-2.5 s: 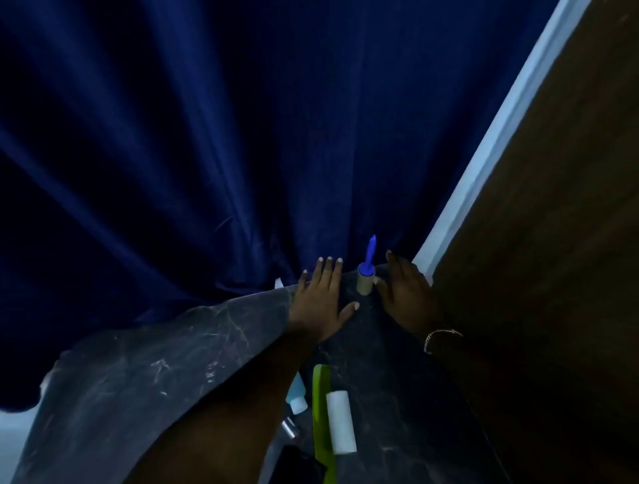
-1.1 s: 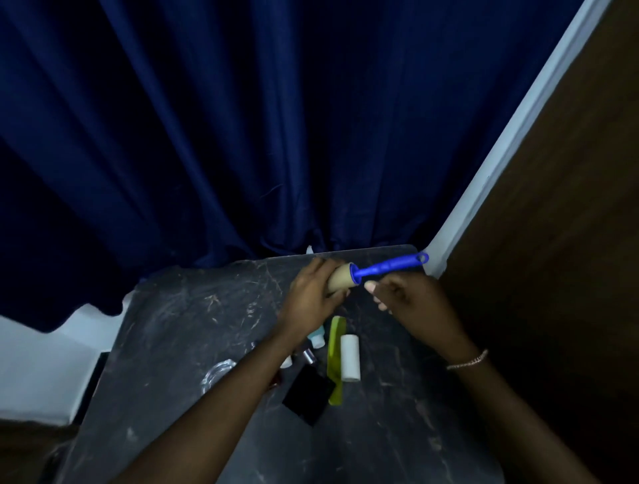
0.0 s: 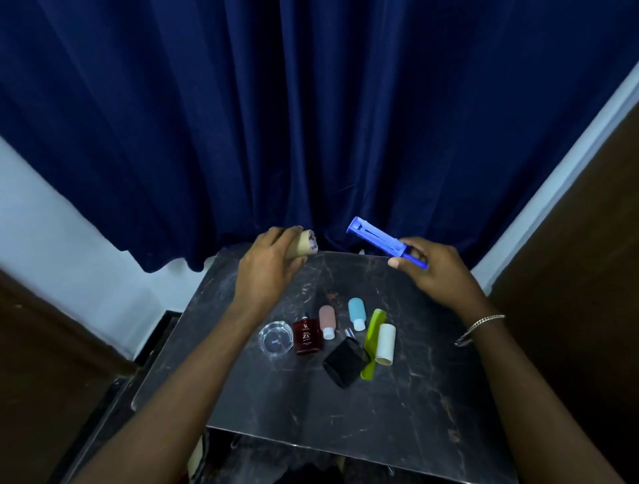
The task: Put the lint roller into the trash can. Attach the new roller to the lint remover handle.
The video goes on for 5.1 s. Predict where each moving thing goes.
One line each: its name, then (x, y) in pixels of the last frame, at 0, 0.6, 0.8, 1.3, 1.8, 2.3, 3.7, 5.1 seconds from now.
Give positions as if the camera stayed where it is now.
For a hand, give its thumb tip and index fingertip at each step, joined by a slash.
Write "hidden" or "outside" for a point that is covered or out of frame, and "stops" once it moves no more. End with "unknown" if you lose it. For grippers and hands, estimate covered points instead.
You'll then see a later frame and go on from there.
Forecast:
used brown cardboard lint roll: (302, 245) (185, 319) (139, 355) (75, 457) (106, 469) (95, 459) hidden hidden
blue lint roller handle: (391, 247) (272, 297) (225, 316) (110, 378) (117, 428) (124, 436) (260, 346) (449, 343)
left hand: (303, 260)/(298, 228) (199, 330)/(184, 317) (153, 364)/(141, 354) (85, 455)/(81, 457) (113, 466)/(107, 472) (96, 466)/(86, 470) (229, 361)/(228, 323) (392, 329)/(407, 326)
right hand: (391, 262)/(395, 244) (276, 308)/(276, 304) (231, 327)/(234, 325) (115, 389)/(120, 391) (114, 436)/(125, 439) (123, 447)/(134, 447) (251, 361)/(259, 361) (447, 351)/(447, 354)

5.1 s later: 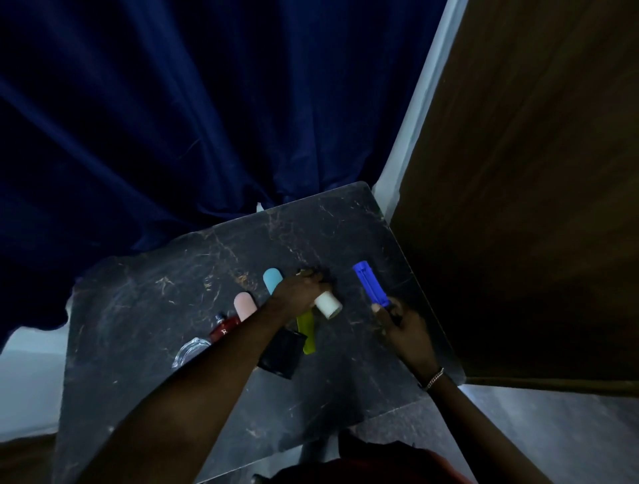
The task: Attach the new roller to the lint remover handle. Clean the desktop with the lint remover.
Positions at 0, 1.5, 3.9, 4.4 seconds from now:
blue lint roller handle: (375, 292) (342, 286) (343, 217) (301, 243)
white lint roll: (326, 303) (310, 276) (334, 201) (283, 234)
left hand: (316, 296)/(330, 283) (289, 290)/(303, 256) (259, 258)/(237, 226) (255, 258)/(233, 226)
right hand: (375, 305)/(377, 303) (328, 298)/(329, 255) (346, 225)/(352, 223) (306, 249)/(311, 246)

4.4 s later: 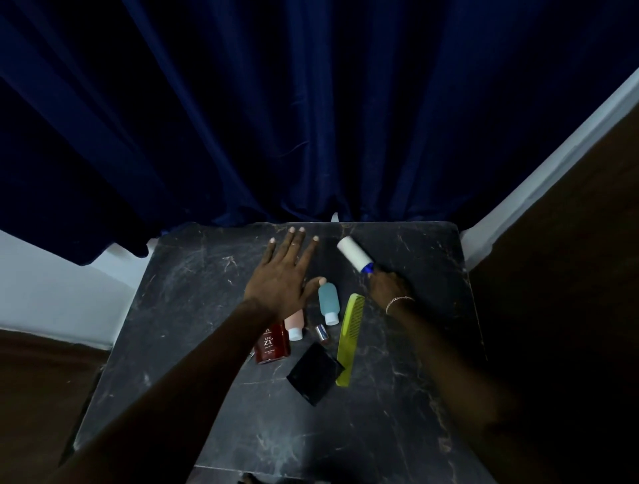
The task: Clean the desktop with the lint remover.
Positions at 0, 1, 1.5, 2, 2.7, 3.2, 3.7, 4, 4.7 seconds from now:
blue lint roller handle: (368, 269) (355, 278) (389, 268) (423, 258) (361, 263) (410, 223) (437, 216) stops
white lint roll: (353, 253) (338, 264) (379, 251) (422, 238) (348, 249) (401, 229) (431, 229) (431, 229) (427, 233)
left hand: (323, 274)/(312, 234) (318, 275)/(306, 234) (321, 270)/(308, 230) (327, 276)/(315, 236) (332, 270)/(341, 232) (398, 237)/(398, 225) (424, 236)/(419, 223) (428, 236)/(423, 222) (385, 240)/(379, 210)

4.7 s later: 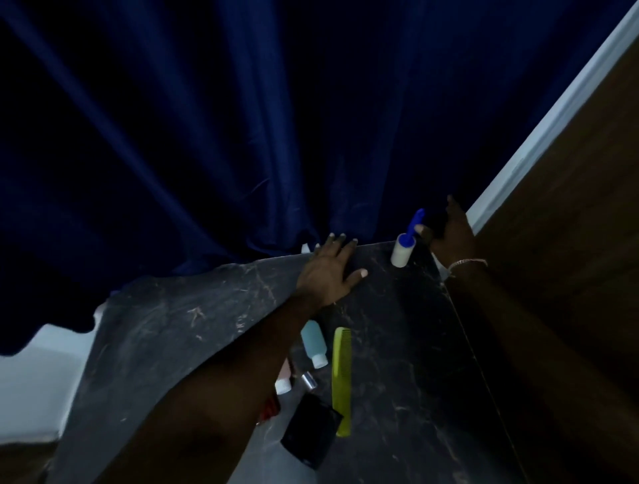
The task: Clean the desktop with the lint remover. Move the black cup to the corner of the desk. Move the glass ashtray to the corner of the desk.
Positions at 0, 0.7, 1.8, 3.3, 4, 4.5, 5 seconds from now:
black cup: (312, 430) (312, 430) (302, 415) (135, 301) (122, 308) stops
left hand: (365, 269)/(352, 238) (292, 375)/(275, 325) (283, 425)/(279, 404) (113, 325)/(94, 297) (101, 334)/(79, 308) (113, 392)/(97, 357) (173, 434)/(161, 392)
right hand: (416, 228)/(449, 200) (336, 350)/(364, 302) (294, 421)/(299, 415) (125, 320)/(132, 290) (122, 323)/(138, 288) (139, 384)/(148, 337) (194, 427)/(201, 375)

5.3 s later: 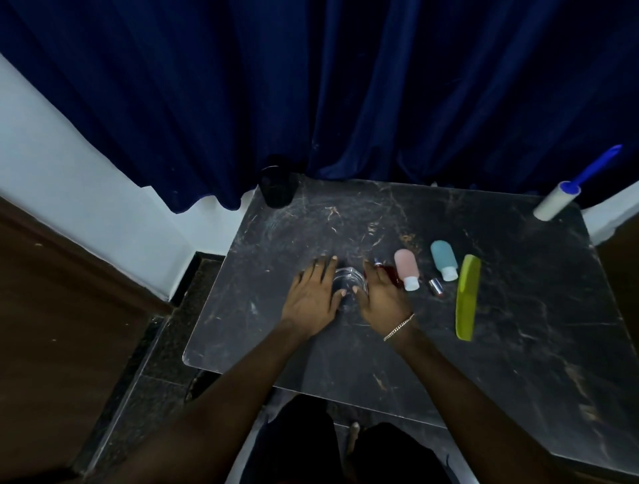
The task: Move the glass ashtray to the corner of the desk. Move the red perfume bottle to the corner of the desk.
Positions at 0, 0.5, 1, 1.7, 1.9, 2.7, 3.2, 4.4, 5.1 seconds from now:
glass ashtray: (347, 284) (345, 287) (315, 262) (268, 227) stops
red perfume bottle: (388, 275) (388, 275) (388, 275) (388, 275) (388, 275) (388, 275) (388, 275) (381, 278) (383, 264)
left hand: (341, 287)/(331, 258) (327, 291)/(322, 288) (296, 265)/(292, 267) (253, 230)/(249, 230) (252, 230)/(249, 229) (266, 223)/(258, 207) (319, 254)/(312, 227) (378, 284)/(366, 283) (390, 276)/(380, 252)
right hand: (358, 286)/(367, 262) (353, 298)/(365, 286) (327, 265)/(336, 263) (284, 224)/(287, 225) (283, 224)/(285, 225) (285, 230)/(298, 213) (338, 258)/(355, 232) (384, 294)/(396, 282) (441, 288)/(450, 281)

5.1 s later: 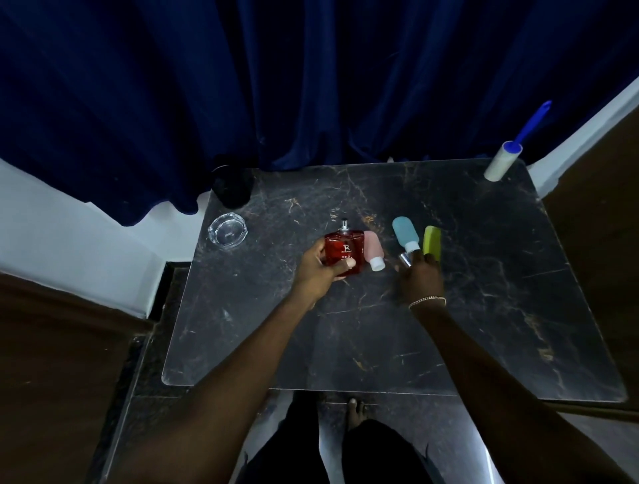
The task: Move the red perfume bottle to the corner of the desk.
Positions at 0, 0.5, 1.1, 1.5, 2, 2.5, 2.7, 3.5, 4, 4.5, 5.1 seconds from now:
red perfume bottle: (344, 251) (335, 253) (331, 266) (345, 262) (343, 259) (338, 243) (329, 238) (295, 204) (287, 196) stops
silver perfume cap: (405, 259) (403, 260) (361, 211) (361, 193) (354, 196) (338, 186) (328, 184) (292, 177) (282, 180) stops
left hand: (353, 263)/(341, 240) (345, 263)/(336, 240) (339, 276)/(332, 256) (353, 278)/(343, 249) (353, 272)/(345, 246) (335, 247)/(335, 230) (323, 240)/(324, 225) (284, 211)/(278, 191) (276, 201)/(268, 184) (274, 199)/(272, 183) (279, 189)/(269, 176)
right hand: (404, 265)/(413, 256) (411, 262)/(413, 255) (369, 222)/(366, 200) (353, 213)/(356, 187) (344, 256)/(346, 171) (343, 247)/(346, 206) (334, 251)/(335, 235) (293, 207)/(298, 190) (282, 195)/(281, 182) (280, 189)/(283, 180) (282, 194)/(285, 173)

